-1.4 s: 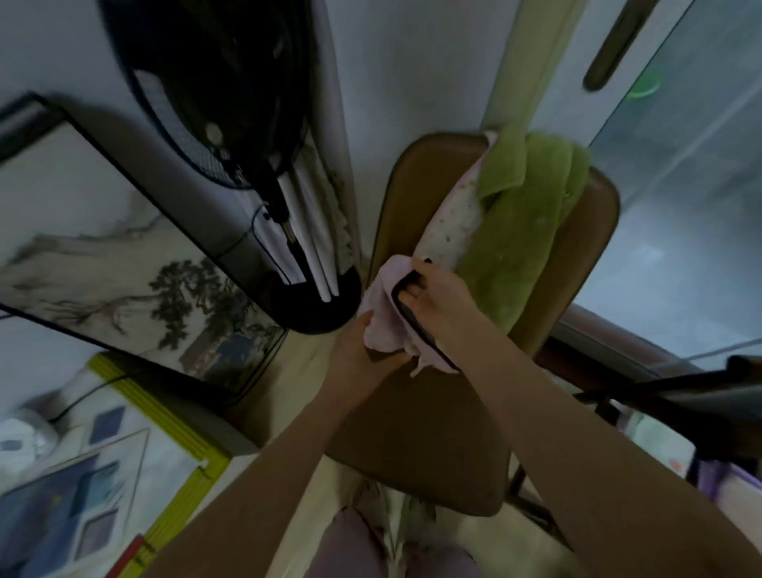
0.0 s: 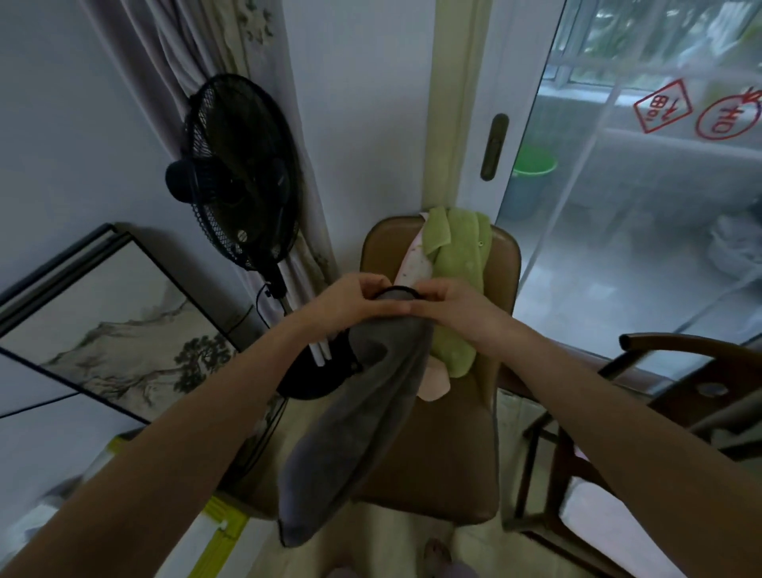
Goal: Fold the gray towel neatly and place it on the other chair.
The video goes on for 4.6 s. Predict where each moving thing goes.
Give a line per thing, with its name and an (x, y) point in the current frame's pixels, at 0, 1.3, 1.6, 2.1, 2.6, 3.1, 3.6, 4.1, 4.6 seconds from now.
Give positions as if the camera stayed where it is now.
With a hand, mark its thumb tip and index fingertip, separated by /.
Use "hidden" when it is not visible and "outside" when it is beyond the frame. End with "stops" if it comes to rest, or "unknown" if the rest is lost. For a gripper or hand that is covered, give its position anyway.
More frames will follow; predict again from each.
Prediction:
gray towel with black trim: (355, 411) (383, 370) (388, 432) (393, 485) (402, 474) (404, 470) (431, 351) (401, 478) (398, 496)
left hand: (410, 309)/(399, 310) (333, 299)/(339, 303) (332, 406)/(327, 419) (347, 448)/(345, 456) (372, 434)/(369, 436) (373, 425)/(374, 424) (373, 341)/(380, 337) (348, 474)/(350, 474) (359, 463)/(357, 462)
right hand: (401, 305)/(404, 311) (496, 304)/(496, 314) (463, 408)/(484, 422) (452, 474)/(454, 490) (440, 441)/(442, 441) (448, 438)/(450, 429) (490, 381)/(489, 376) (451, 504)/(451, 501) (446, 484)/(449, 491)

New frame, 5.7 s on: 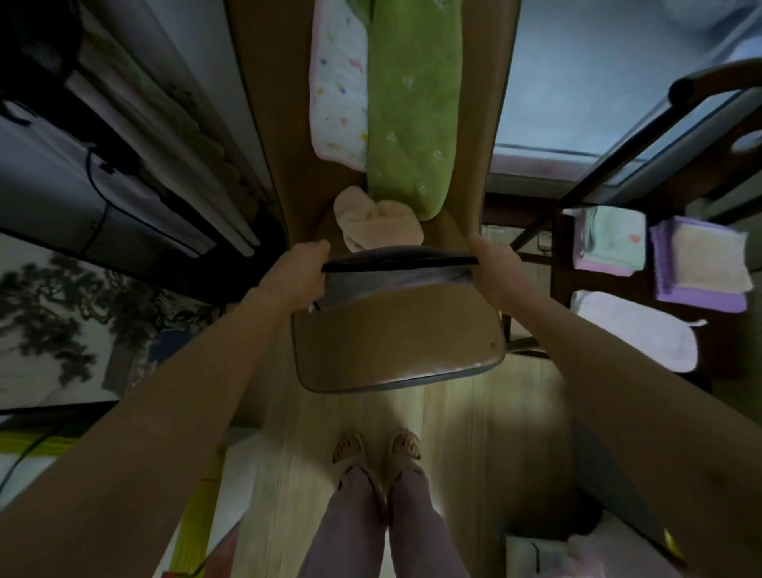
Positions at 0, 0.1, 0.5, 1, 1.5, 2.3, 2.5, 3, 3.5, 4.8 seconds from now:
gray towel with black trim: (396, 272) (396, 295) (386, 288) (390, 306) (395, 293) (393, 297) (393, 294) (395, 295) (389, 297) (375, 295)
left hand: (322, 271)/(323, 269) (320, 275)/(323, 274) (326, 326)/(327, 319) (328, 278)/(327, 280) (338, 263)/(329, 261) (409, 309)/(407, 281) (394, 291)/(387, 265) (339, 294)/(338, 301) (362, 289)/(353, 266) (332, 263)/(329, 269)
right hand: (469, 264)/(470, 257) (471, 267)/(469, 264) (456, 325)/(450, 321) (448, 275)/(447, 277) (451, 261)/(455, 258) (462, 304)/(466, 311) (449, 289)/(462, 277) (382, 304)/(389, 278) (386, 287)/(394, 263) (410, 276)/(408, 269)

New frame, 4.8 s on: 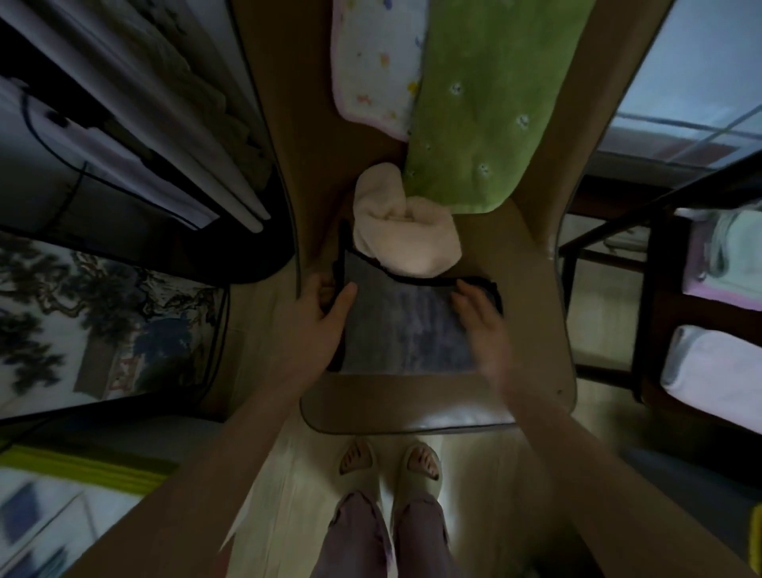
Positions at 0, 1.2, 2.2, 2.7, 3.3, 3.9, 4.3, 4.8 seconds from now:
gray towel with black trim: (408, 323) (448, 327) (462, 334) (454, 322) (465, 314) (450, 326) (449, 335) (500, 295)
left hand: (351, 280)/(347, 285) (431, 283)/(434, 271) (447, 294)/(426, 297) (416, 372)/(423, 323) (438, 336)/(449, 306) (418, 367)/(448, 330) (445, 329)/(434, 288) (495, 293)/(483, 252)
right hand: (458, 296)/(454, 283) (480, 298)/(479, 302) (464, 322)/(462, 289) (442, 351)/(465, 306) (469, 344)/(467, 302) (472, 365)/(455, 324) (457, 325)/(471, 289) (506, 285)/(522, 250)

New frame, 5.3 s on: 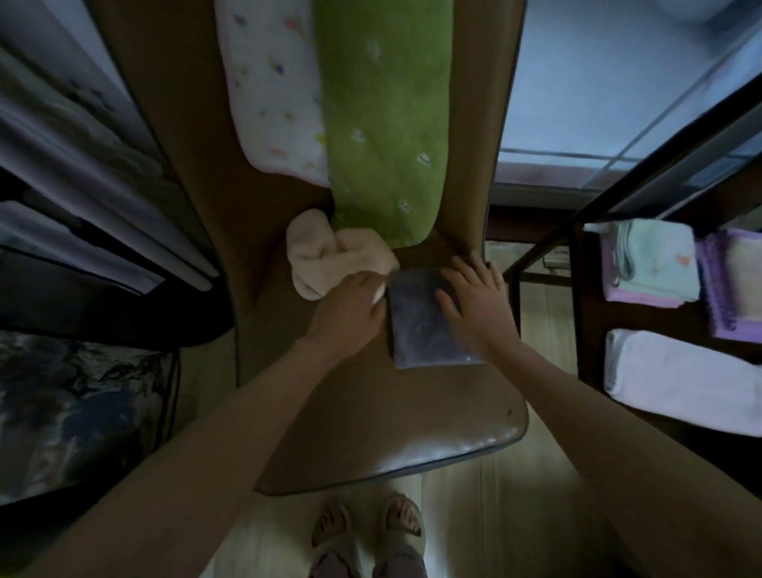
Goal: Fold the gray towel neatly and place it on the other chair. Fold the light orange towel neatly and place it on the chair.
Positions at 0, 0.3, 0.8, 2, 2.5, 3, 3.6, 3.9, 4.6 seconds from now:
light orange towel: (337, 254) (332, 266) (333, 263) (347, 468) (349, 475) (298, 361) (314, 417) (316, 412) (325, 406)
left hand: (384, 297)/(380, 275) (288, 300)/(294, 284) (240, 318)/(259, 286) (199, 561)/outside (203, 465)/(227, 469) (163, 455)/(194, 422) (224, 486)/(234, 482) (230, 411)/(226, 424) (218, 417)/(230, 437)
right hand: (438, 290)/(443, 267) (346, 280)/(348, 244) (328, 294)/(320, 272) (470, 477)/(446, 471) (450, 438)/(446, 445) (382, 415)/(342, 379) (364, 437)/(372, 441) (337, 366)/(347, 373) (295, 429)/(292, 386)

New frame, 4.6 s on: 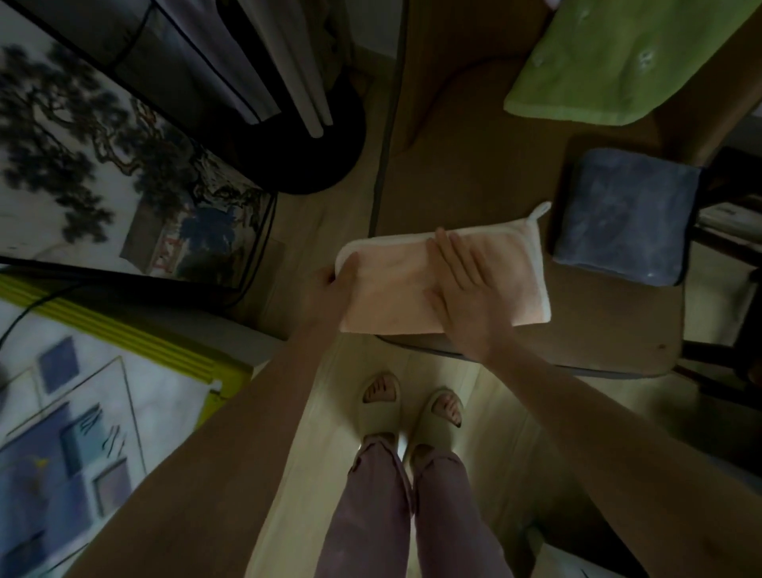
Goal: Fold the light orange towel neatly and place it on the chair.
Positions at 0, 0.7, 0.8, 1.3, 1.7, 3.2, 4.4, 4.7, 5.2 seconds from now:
light orange towel: (441, 281) (400, 264) (401, 264) (468, 263) (479, 259) (490, 249) (661, 195) (728, 198) (706, 198)
left hand: (351, 253)/(357, 275) (310, 221)/(310, 253) (312, 220)/(312, 251) (459, 240)/(448, 235) (483, 251)/(488, 248) (451, 289)/(459, 236) (615, 152)/(594, 168) (660, 159)/(637, 161) (623, 157)/(590, 145)
right hand: (430, 287)/(436, 244) (401, 277)/(412, 233) (399, 277)/(409, 235) (508, 256)/(515, 249) (513, 234)/(505, 248) (528, 220)/(533, 222) (669, 170)/(631, 187) (731, 194)/(719, 200) (701, 195)/(735, 159)

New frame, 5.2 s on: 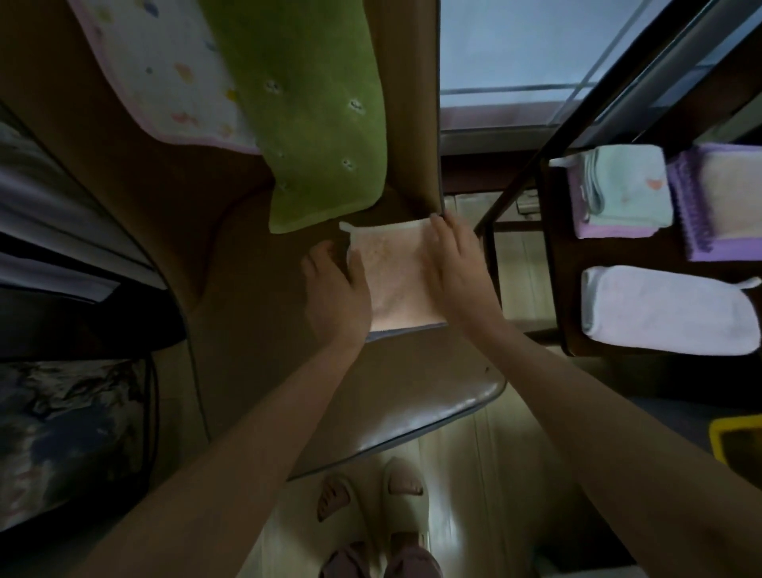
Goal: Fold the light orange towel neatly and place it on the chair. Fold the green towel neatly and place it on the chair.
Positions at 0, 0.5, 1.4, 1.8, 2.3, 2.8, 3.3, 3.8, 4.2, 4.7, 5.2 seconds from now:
light orange towel: (398, 275) (403, 254) stops
green towel: (310, 107) (310, 107) (310, 107) outside hidden (39, 154) (72, 116) hidden hidden hidden hidden
white patterned towel with pink trim: (161, 74) (161, 74) (161, 74) (161, 74) outside (35, 312) hidden hidden hidden hidden hidden
left hand: (353, 250)/(333, 245) (391, 268)/(378, 232) (181, 93)/(195, 129) outside unknown
right hand: (427, 251)/(436, 215) (405, 263)/(413, 223) outside outside unknown

